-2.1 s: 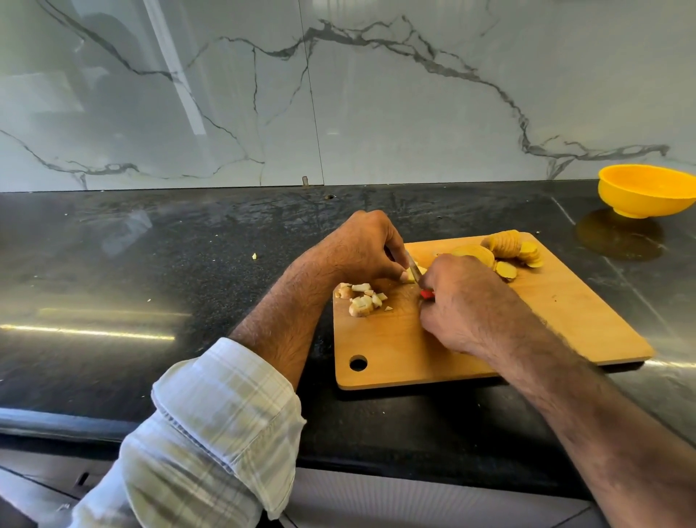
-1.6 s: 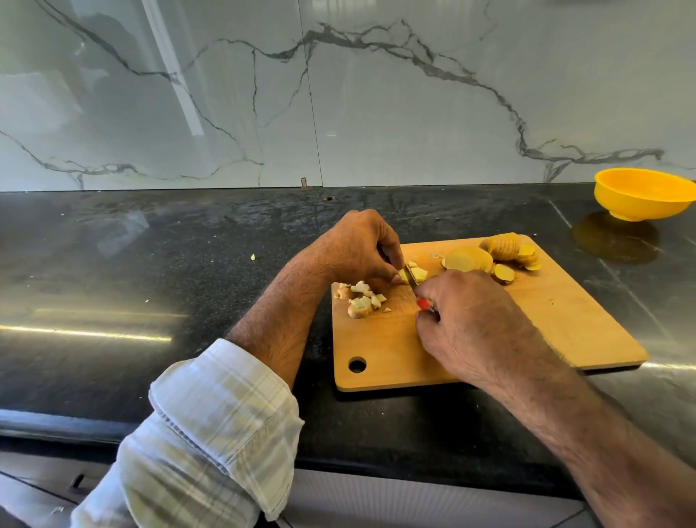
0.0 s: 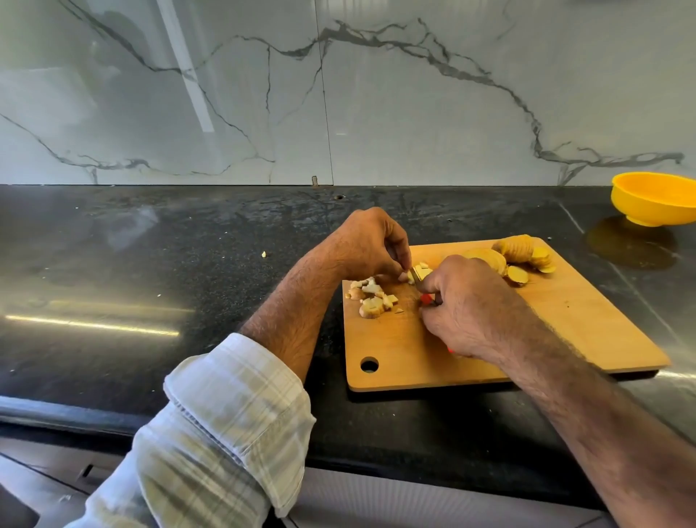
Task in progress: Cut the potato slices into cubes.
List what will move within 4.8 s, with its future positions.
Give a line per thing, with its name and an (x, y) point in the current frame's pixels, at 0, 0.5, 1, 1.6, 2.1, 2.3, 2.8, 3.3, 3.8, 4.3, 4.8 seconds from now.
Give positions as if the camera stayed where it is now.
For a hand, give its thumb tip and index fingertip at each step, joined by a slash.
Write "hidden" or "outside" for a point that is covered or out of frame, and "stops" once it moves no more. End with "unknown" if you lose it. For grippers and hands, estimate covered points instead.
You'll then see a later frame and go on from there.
small knife with red handle: (423, 293) (455, 296) (432, 295) (430, 304) (436, 301) (442, 298) (428, 310) (423, 302) (521, 298) (517, 307) (493, 306)
potato slice: (418, 272) (424, 275) (397, 277) (366, 286) hidden hidden hidden hidden hidden hidden hidden
potato slice: hidden (471, 264) (471, 264) (471, 264) (471, 264) (471, 264) (471, 264) (471, 264) (478, 297) (461, 290) (416, 273)
left hand: (404, 276)/(406, 266) (406, 243)/(404, 234) (403, 232)/(394, 230) (399, 239)/(394, 226) (409, 272)/(400, 232) (401, 274)/(398, 231) (393, 235)/(384, 214) (390, 222)/(382, 212) (453, 282)/(439, 276) (473, 297)/(453, 281) (418, 268)/(418, 256)
right hand: (418, 307)/(414, 282) (448, 308)/(446, 288) (426, 307)/(420, 276) (432, 317)/(419, 287) (439, 314)/(429, 288) (446, 311)/(436, 288) (427, 322)/(418, 293) (430, 320)/(417, 295) (534, 317)/(529, 298) (531, 324)/(525, 309) (498, 318)/(494, 294)

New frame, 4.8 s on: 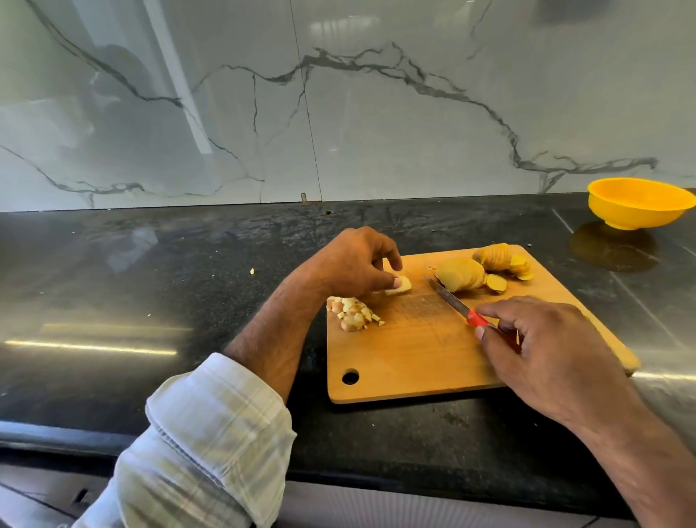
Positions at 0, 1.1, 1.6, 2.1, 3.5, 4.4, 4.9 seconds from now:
small knife with red handle: (469, 314) (425, 315) (423, 316) (425, 312) (410, 311) (414, 315) (414, 317)
left hand: (400, 279)/(400, 267) (396, 289)/(403, 279) (394, 289)/(401, 280) (393, 289)/(400, 280) (389, 289)/(393, 284) (381, 291)/(387, 286) (383, 290)/(391, 288)
right hand: (472, 325)/(470, 302) (415, 325)/(413, 299) (412, 328)/(412, 302) (421, 324)/(425, 319) (398, 330)/(401, 303) (410, 324)/(415, 315) (412, 329)/(413, 322)

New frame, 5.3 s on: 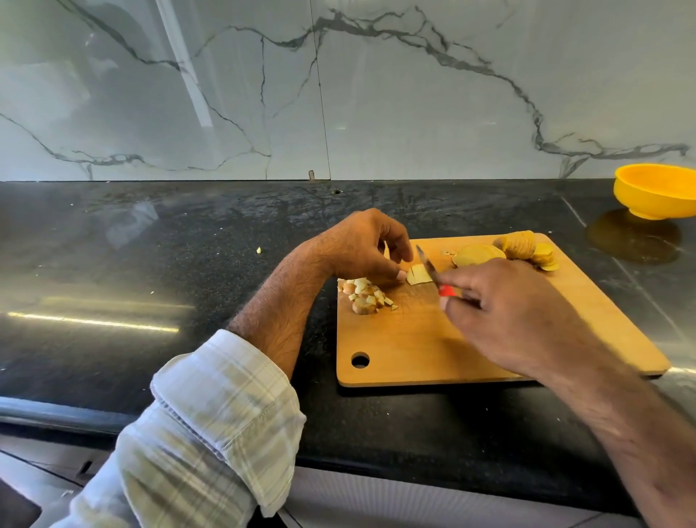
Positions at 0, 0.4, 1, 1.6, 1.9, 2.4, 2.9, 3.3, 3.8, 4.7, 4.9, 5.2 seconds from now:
small knife with red handle: (442, 286) (469, 310) (449, 295) (458, 301) (457, 302) (460, 304) (457, 303) (455, 305) (448, 306) (438, 304) (437, 305) (431, 295)
left hand: (404, 271)/(410, 258) (412, 279)/(429, 249) (410, 283)/(416, 254) (431, 282)/(420, 264) (422, 270)/(419, 264) (416, 259)/(416, 259) (415, 263)/(412, 259) (423, 281)/(414, 263) (418, 276)/(414, 264) (412, 274)/(409, 266) stops
right hand: (436, 296)/(429, 273) (462, 315)/(455, 282) (441, 298)/(436, 273) (457, 313)/(457, 301) (460, 315)/(459, 309) (460, 317)/(460, 308) (448, 309)/(445, 286) (444, 311)/(441, 283) (447, 315)/(452, 317) (431, 313)/(431, 301) (429, 320)/(430, 310) (422, 313)/(423, 284)

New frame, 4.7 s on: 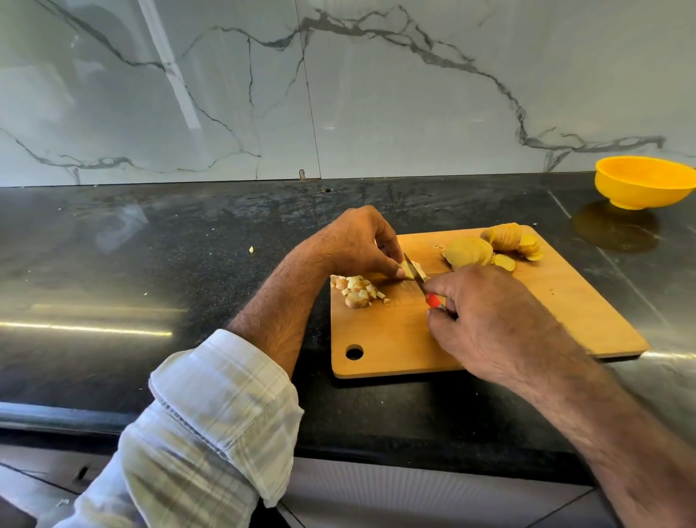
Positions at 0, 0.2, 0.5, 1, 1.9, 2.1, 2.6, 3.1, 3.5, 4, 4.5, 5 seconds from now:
small knife with red handle: (428, 295) (427, 296) (421, 287) (419, 296) (440, 289) (421, 286) (416, 287) (420, 290) (518, 252) (512, 266) (479, 291) (463, 287)
potato slice: (411, 270) (410, 271) (407, 270) (412, 270) (409, 269) (395, 272) (357, 284) hidden hidden hidden hidden hidden
potato slice: hidden hidden (459, 252) (459, 252) (459, 252) (459, 252) (459, 252) (459, 252) (459, 252) (450, 255) (417, 244) (408, 262)
left hand: (403, 268)/(400, 260) (401, 268)/(400, 262) (401, 268)/(399, 262) (395, 268)/(394, 263) (389, 239)/(388, 238) (379, 210)/(376, 216) (383, 207)/(375, 214) (385, 212)/(377, 217) (443, 256)/(437, 233) (463, 270)/(454, 238) (409, 235)/(413, 224) (405, 262)/(421, 250)
right hand: (421, 304)/(421, 293) (419, 311)/(421, 301) (413, 304)/(413, 277) (414, 308)/(411, 288) (433, 296)/(429, 272) (416, 294)/(410, 276) (415, 292)/(404, 266) (422, 296)/(410, 272) (520, 265)/(519, 238) (511, 276)/(513, 253) (472, 300)/(469, 276) (447, 292)/(450, 261)

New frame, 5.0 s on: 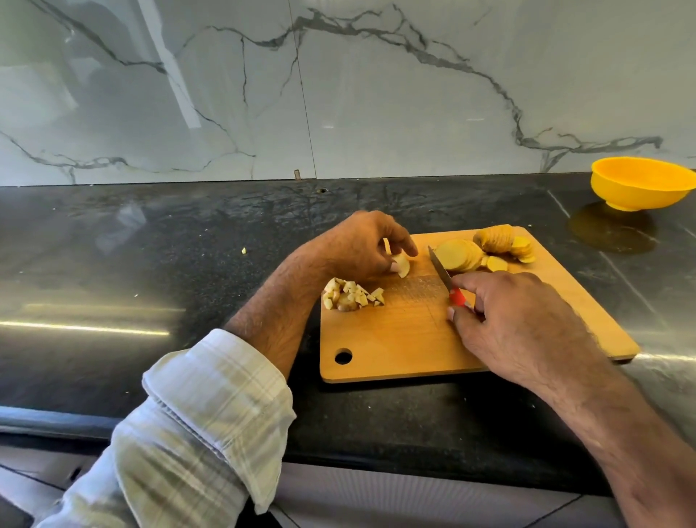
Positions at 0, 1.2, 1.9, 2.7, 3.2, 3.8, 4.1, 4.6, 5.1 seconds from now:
small knife with red handle: (454, 291) (432, 299) (424, 293) (422, 296) (412, 300) (411, 303) (408, 296) (436, 306) (427, 294)
left hand: (397, 264)/(414, 252) (395, 262)/(403, 256) (394, 264)/(400, 259) (394, 265)/(395, 256) (394, 266)/(394, 257) (392, 268)/(391, 257) (391, 268)/(392, 257) (404, 279)/(408, 263) (402, 273)/(399, 260)
right hand: (438, 295)/(441, 264) (432, 310)/(458, 308) (425, 301)/(452, 300) (420, 306)/(447, 310) (410, 311)/(430, 313) (410, 311)/(434, 315) (399, 304)/(403, 299) (423, 314)/(422, 286) (419, 299)/(412, 274)

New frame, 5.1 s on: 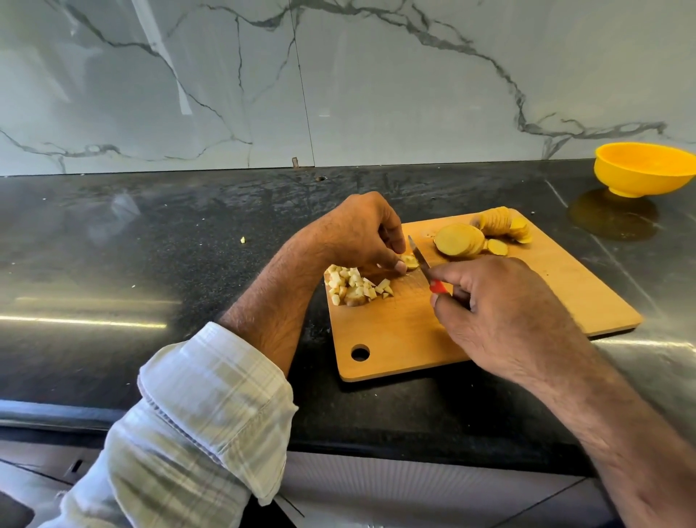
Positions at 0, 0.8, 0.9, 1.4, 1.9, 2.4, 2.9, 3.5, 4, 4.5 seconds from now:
small knife with red handle: (433, 281) (446, 272) (448, 281) (418, 277) (488, 239) (505, 242) (463, 251) (450, 254) (467, 276) (459, 279)
potato slice: (452, 241) (452, 241) (452, 241) (452, 241) (452, 241) (456, 237) (402, 205) (401, 237) (406, 247) (415, 263)
left hand: (405, 261)/(402, 248) (394, 259)/(396, 245) (390, 242)/(390, 235) (372, 190)/(361, 199) (407, 222)/(397, 213) (461, 256)/(452, 222) (398, 207)/(389, 198) (397, 226)/(399, 222) (411, 239)/(421, 223) (409, 254)/(406, 247)
right hand: (425, 286)/(417, 261) (441, 279)/(436, 252) (438, 285)/(435, 263) (416, 279)/(403, 255) (488, 246)/(487, 228) (505, 244)/(507, 227) (470, 253)/(468, 240) (460, 254)/(460, 245) (463, 280)/(464, 266) (453, 286)/(457, 276)

